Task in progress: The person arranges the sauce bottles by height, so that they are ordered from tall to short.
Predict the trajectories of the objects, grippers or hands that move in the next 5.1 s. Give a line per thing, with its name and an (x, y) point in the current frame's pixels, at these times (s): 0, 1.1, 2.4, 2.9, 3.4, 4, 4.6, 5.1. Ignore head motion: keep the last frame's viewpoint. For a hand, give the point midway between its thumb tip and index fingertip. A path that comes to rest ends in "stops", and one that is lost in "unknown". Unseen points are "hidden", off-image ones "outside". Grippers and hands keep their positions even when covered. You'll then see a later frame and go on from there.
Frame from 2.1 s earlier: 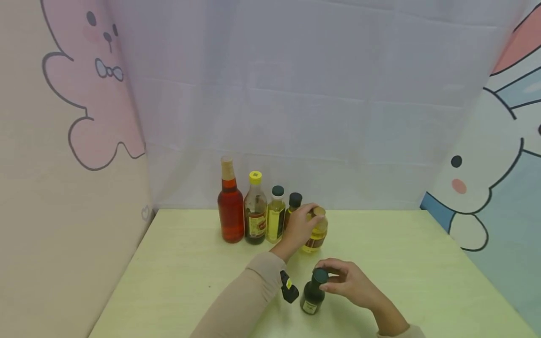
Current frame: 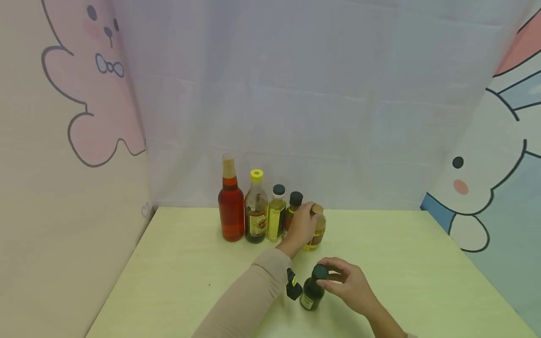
small dark green bottle: (314, 290) (321, 278) (333, 250) (333, 241) (332, 237) stops
right hand: (316, 272) (328, 257) (339, 228) (339, 220) (337, 217) stops

